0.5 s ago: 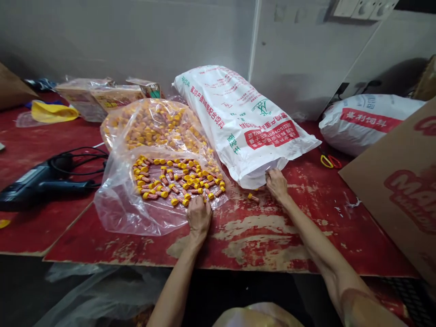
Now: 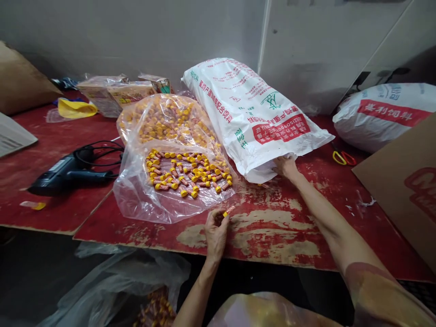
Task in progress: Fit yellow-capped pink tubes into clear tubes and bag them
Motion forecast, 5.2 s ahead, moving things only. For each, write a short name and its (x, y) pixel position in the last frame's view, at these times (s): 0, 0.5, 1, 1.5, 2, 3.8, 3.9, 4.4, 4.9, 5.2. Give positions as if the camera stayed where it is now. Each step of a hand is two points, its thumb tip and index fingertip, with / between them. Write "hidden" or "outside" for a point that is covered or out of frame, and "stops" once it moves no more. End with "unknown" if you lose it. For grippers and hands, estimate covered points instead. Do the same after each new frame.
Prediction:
yellow-capped pink tube: (227, 213) (236, 217) (240, 218) (247, 196) stops
yellow-capped pink tube: hidden hidden hidden (216, 183) (218, 204) (245, 201) stops
yellow-capped pink tube: hidden hidden hidden hidden hidden (224, 206) (223, 208) (238, 219) (232, 221) (230, 210)
left hand: (228, 214)/(224, 211) (239, 220)/(235, 215) (240, 223)/(242, 212) (219, 186)/(220, 187) (219, 207)/(216, 203) (227, 209)/(225, 206) (227, 209)/(225, 205) (242, 217)/(241, 212) (241, 224)/(241, 213) (214, 202)/(213, 198)
right hand: (275, 167)/(275, 164) (259, 217)/(254, 214) (246, 219)/(243, 217) (271, 175)/(268, 172) (276, 171)/(276, 167) (259, 166)/(260, 165) (263, 167)/(263, 166) (253, 220)/(246, 215) (246, 221)/(242, 220) (240, 213)/(238, 208)

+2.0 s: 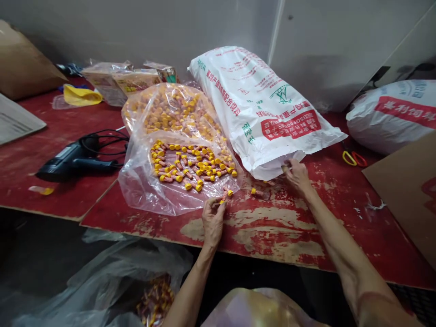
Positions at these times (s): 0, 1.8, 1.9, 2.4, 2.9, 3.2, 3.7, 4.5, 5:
yellow-capped pink tube: (223, 199) (251, 197) stops
yellow-capped pink tube: hidden (231, 202) (231, 203) (249, 213) (247, 214) (242, 204) (248, 191) stops
yellow-capped pink tube: hidden hidden hidden hidden hidden hidden (199, 191) (251, 219) (246, 224)
left hand: (224, 202)/(221, 198) (232, 204)/(230, 201) (232, 204)/(230, 200) (248, 214)/(247, 208) (246, 220)/(246, 209) (218, 197)/(217, 192) (203, 190)/(200, 186) (250, 220)/(248, 214) (246, 226)/(248, 215)
right hand: (283, 168)/(283, 164) (265, 162)/(266, 162) (270, 164)/(269, 162) (259, 217)/(251, 211) (250, 217)/(247, 216) (245, 209)/(242, 204) (268, 163)/(267, 165) (260, 219)/(262, 213) (249, 223)/(249, 223)

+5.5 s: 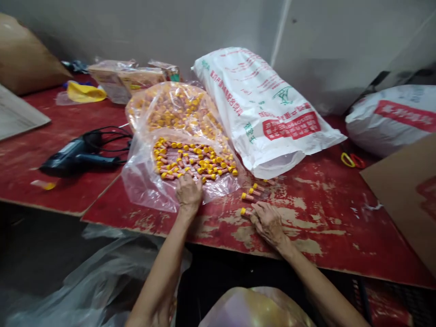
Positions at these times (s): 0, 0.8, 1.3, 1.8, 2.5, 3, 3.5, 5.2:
yellow-capped pink tube: (245, 212) (252, 196) stops
yellow-capped pink tube: hidden (237, 203) (255, 214) (242, 207) (253, 201) stops
yellow-capped pink tube: hidden hidden hidden hidden (229, 207) (247, 207) (249, 212) hidden
left hand: (200, 178)/(193, 177) (237, 207)/(233, 200) (248, 218)/(250, 209) (210, 180)/(202, 177) (231, 209)/(228, 206) (247, 210)/(243, 206) (247, 214)/(244, 208) (224, 201)/(221, 197)
right hand: (254, 214)/(251, 206) (272, 191)/(269, 186) (256, 218)/(251, 213) (247, 213)/(246, 206) (274, 155)/(272, 152) (267, 205)/(262, 199) (271, 210)/(270, 204) (267, 163)/(266, 163)

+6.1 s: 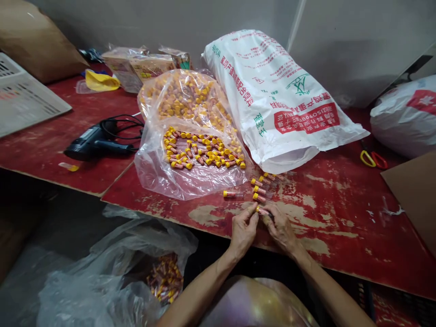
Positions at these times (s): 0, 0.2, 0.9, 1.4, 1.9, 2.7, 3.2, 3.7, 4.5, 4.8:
yellow-capped pink tube: (261, 211) (273, 198) stops
yellow-capped pink tube: hidden hidden hidden (253, 187) (255, 200) (252, 211) (248, 208) stops
left hand: (260, 214)/(263, 204) (233, 185)/(237, 180) (223, 165)/(225, 163) (251, 192)/(249, 188) (254, 204)/(249, 200) (249, 211)/(253, 208) (220, 160)/(220, 161) (214, 167)/(214, 166) (254, 201)/(255, 196) (255, 209)/(262, 200)
right hand: (265, 214)/(259, 209) (277, 205)/(274, 199) (300, 145)/(301, 144) (283, 196)/(276, 189) (280, 197)/(278, 191) (254, 213)/(255, 208) (273, 185)/(272, 182) (289, 149)/(291, 145) (268, 206)/(261, 198) (261, 211)/(255, 202)

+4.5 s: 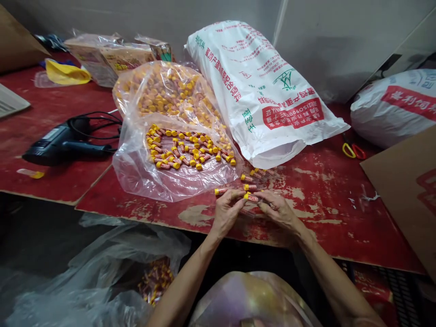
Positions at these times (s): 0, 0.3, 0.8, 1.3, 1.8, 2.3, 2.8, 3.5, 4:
yellow-capped pink tube: (250, 195) (250, 195) (250, 195) (250, 195) (250, 195) (250, 195) (250, 195) (280, 203) (282, 207)
yellow-capped pink tube: (265, 194) (265, 194) (265, 194) (265, 194) (265, 194) (284, 209) (271, 209) (243, 220) (245, 217)
yellow-capped pink tube: (240, 206) (240, 206) (240, 206) (245, 197) (242, 206) stops
yellow-capped pink tube: (249, 197) (251, 203) (292, 213) (282, 211) (250, 214) (245, 221) (247, 223) (236, 225) (237, 223)
left hand: (246, 198)/(246, 194) (247, 207)/(253, 197) (236, 215)/(243, 206) (241, 203)/(242, 193) (254, 216)/(253, 215) (256, 223)/(254, 219) (260, 222)/(262, 219) (249, 223)/(250, 219) (250, 220)/(254, 216)
right hand: (260, 203)/(252, 195) (252, 208)/(247, 199) (292, 213)/(296, 216) (285, 211)/(290, 216) (271, 211)/(265, 202) (286, 208)/(295, 214) (274, 209)/(275, 213) (281, 203)/(288, 208) (282, 204)/(287, 210)

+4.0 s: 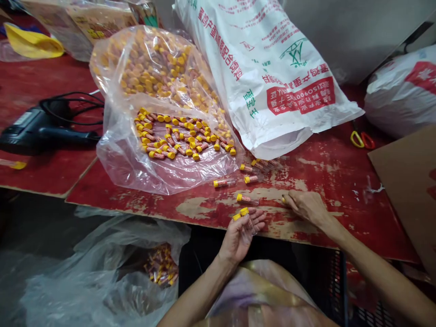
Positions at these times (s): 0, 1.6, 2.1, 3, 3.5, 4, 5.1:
yellow-capped pink tube: (219, 183) (219, 183) (219, 183) (219, 183) (220, 188) (275, 200) (243, 208)
yellow-capped pink tube: (243, 198) (242, 209) (204, 235) hidden hidden hidden hidden
yellow-capped pink tube: (238, 217) (230, 216) (193, 233) hidden hidden hidden hidden
left hand: (251, 214)/(255, 210) (239, 209)/(240, 210) (198, 230)/(203, 234) (129, 260)/(128, 259) (204, 216)/(201, 210) (233, 214)/(232, 210) (247, 214)/(250, 209)
right hand: (285, 197)/(289, 203) (245, 219)/(244, 212) (207, 277)/(203, 256) (231, 214)/(224, 210) (222, 192)/(222, 188) (285, 202)/(285, 207) (254, 221)/(247, 211)

